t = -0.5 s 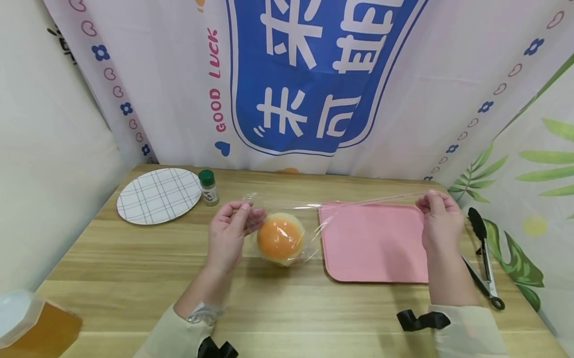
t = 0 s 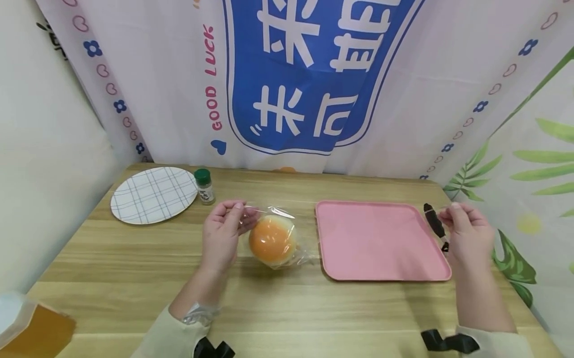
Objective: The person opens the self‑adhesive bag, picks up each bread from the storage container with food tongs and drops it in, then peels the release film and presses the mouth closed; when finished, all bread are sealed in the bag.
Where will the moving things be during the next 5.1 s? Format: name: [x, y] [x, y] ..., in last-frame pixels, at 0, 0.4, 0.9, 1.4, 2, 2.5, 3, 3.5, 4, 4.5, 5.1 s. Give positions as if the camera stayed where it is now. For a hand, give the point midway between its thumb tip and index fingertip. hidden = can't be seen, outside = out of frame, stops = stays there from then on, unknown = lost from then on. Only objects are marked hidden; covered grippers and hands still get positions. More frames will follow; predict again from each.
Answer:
clear plastic bag of bread buns: [274, 241] [273, 241] [275, 241] [273, 242] [273, 242] [273, 241] [273, 242] [274, 242] [278, 238] [284, 244] [287, 244]
thin clear release film strip: [443, 211] [475, 246] [401, 276] hidden hidden hidden hidden hidden hidden hidden [361, 303]
right hand: [442, 205] [473, 238] [395, 267] [347, 286] [345, 284] [335, 288] [343, 280] [311, 246] [320, 219] [322, 211] [324, 211]

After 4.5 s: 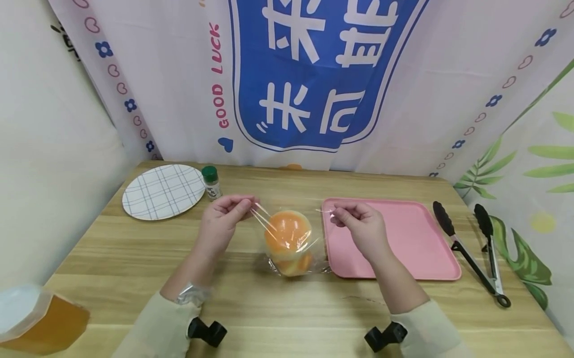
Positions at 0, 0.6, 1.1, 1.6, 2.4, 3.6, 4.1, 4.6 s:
left hand: [245, 200] [246, 209] [246, 217] [246, 218] [253, 216] [273, 215] [267, 217] [258, 213]
right hand: [327, 209] [329, 208] [335, 216] [337, 219] [332, 218] [299, 204] [300, 227] [320, 223]

